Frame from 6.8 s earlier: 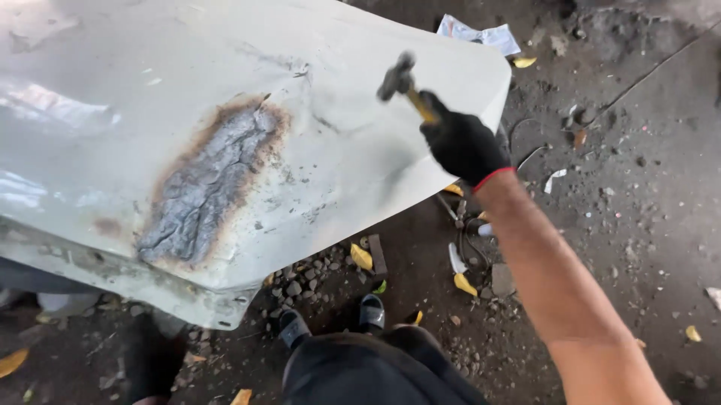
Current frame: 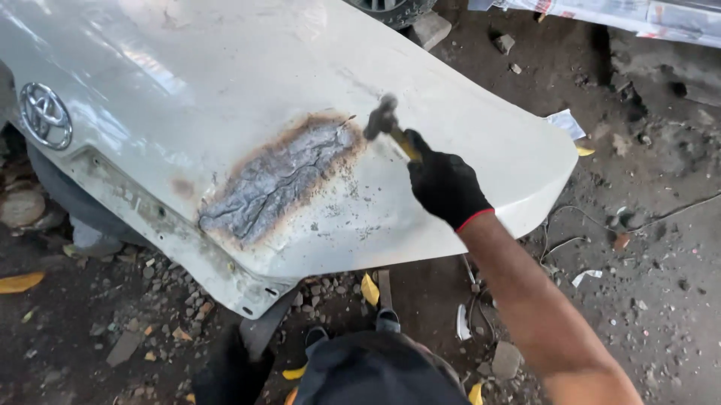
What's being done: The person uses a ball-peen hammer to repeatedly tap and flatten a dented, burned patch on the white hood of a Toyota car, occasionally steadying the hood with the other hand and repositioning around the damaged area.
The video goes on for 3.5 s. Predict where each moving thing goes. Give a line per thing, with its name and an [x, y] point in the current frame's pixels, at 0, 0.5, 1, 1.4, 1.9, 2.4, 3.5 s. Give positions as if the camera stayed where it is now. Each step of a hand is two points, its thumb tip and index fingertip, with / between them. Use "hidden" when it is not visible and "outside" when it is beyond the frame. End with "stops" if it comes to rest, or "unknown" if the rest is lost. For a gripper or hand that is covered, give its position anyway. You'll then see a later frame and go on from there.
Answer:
ball-peen hammer with yellow handle: [408, 147] [408, 154] [402, 141] [406, 129] [411, 125] [452, 179] [439, 180]
flat dark metal bar: hidden hidden [271, 332] [272, 332] [271, 320] [252, 331] [257, 362]
right hand: [420, 155]/[418, 119] [417, 166]/[411, 131] [405, 169]/[403, 126] [410, 154]/[415, 106] [413, 156]/[415, 134] [457, 182]/[449, 163] [447, 189]/[436, 173]

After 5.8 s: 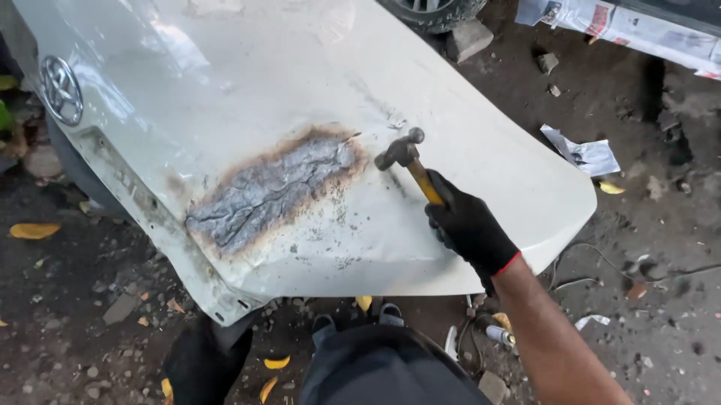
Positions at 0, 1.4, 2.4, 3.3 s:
ball-peen hammer with yellow handle: [430, 192] [429, 161] [423, 190] [424, 188]
flat dark metal bar: [231, 331] hidden [190, 317] [215, 313]
left hand: [255, 385]/[207, 347] [215, 302]/[197, 272] [209, 294]/[186, 272] [227, 316]/[206, 301]
right hand: [428, 208]/[428, 173] [422, 180]/[443, 138] [424, 210]/[427, 174] [422, 204]/[429, 166]

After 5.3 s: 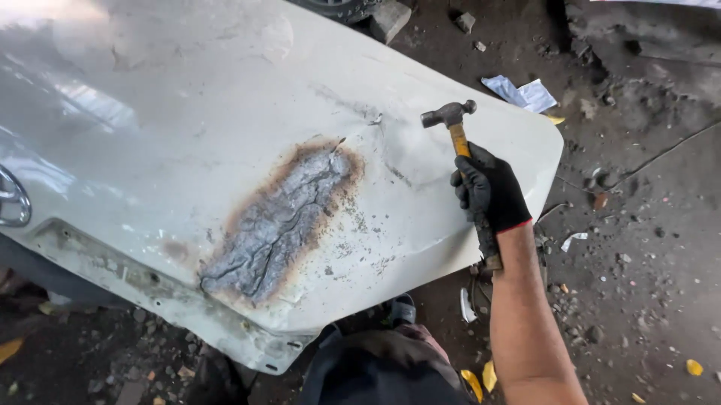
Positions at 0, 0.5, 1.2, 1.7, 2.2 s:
ball-peen hammer with yellow handle: [464, 160] [449, 167] [453, 167] [456, 168] [451, 170]
right hand: [458, 158]/[454, 147] [446, 162]/[439, 155] [448, 165]/[442, 157] [449, 174]/[449, 153] [450, 183]/[449, 146]

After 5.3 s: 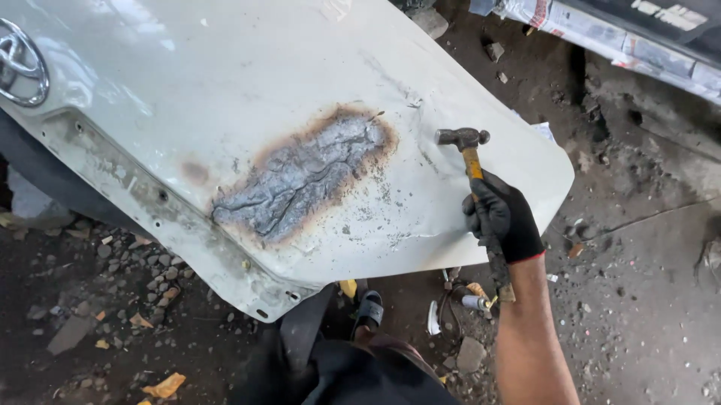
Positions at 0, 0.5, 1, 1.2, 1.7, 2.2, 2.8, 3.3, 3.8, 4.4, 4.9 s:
ball-peen hammer with yellow handle: [478, 182] [468, 174] [465, 170] [468, 170] [460, 188] [465, 194] stops
flat dark metal bar: hidden hidden [309, 314] [310, 322] [309, 330] [310, 326] [322, 321] [307, 331] [304, 327] [309, 339] [315, 327]
right hand: [476, 183]/[467, 175] [471, 178]/[459, 172] [462, 177]/[459, 160] [462, 179]/[459, 160] [450, 200]/[451, 177] [402, 342]/[415, 301] [307, 365]/[339, 337] [274, 373]/[333, 336] [275, 343]/[336, 328] [293, 343]/[322, 339] [284, 351]/[323, 341]

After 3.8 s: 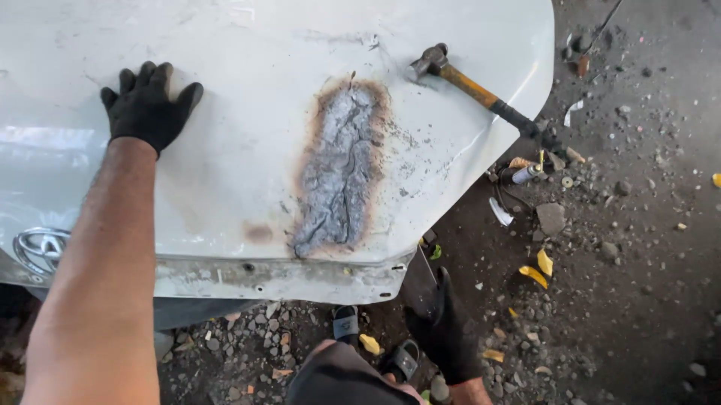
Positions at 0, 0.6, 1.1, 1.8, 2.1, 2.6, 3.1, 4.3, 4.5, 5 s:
flat dark metal bar: [420, 283] [422, 290] [423, 278] [418, 246] [419, 246] [411, 245] [403, 245] [405, 239] [403, 232] [406, 233]
left hand: [197, 92]/[164, 66] [200, 79]/[167, 47] [195, 70]/[165, 46] [229, 115]/[193, 87] [234, 126]/[198, 99] [272, 217]/[234, 198] [252, 269]/[279, 233] [264, 270]/[287, 238] [265, 274]/[287, 238] [271, 265]/[286, 240]
right hand: [407, 309]/[445, 267] [413, 300]/[431, 283] [414, 311]/[436, 284] [411, 286]/[436, 250] [410, 280]/[434, 242] [402, 276]/[427, 244] [399, 285]/[424, 246] [398, 272]/[421, 247] [398, 273]/[418, 245] [396, 263]/[423, 234]

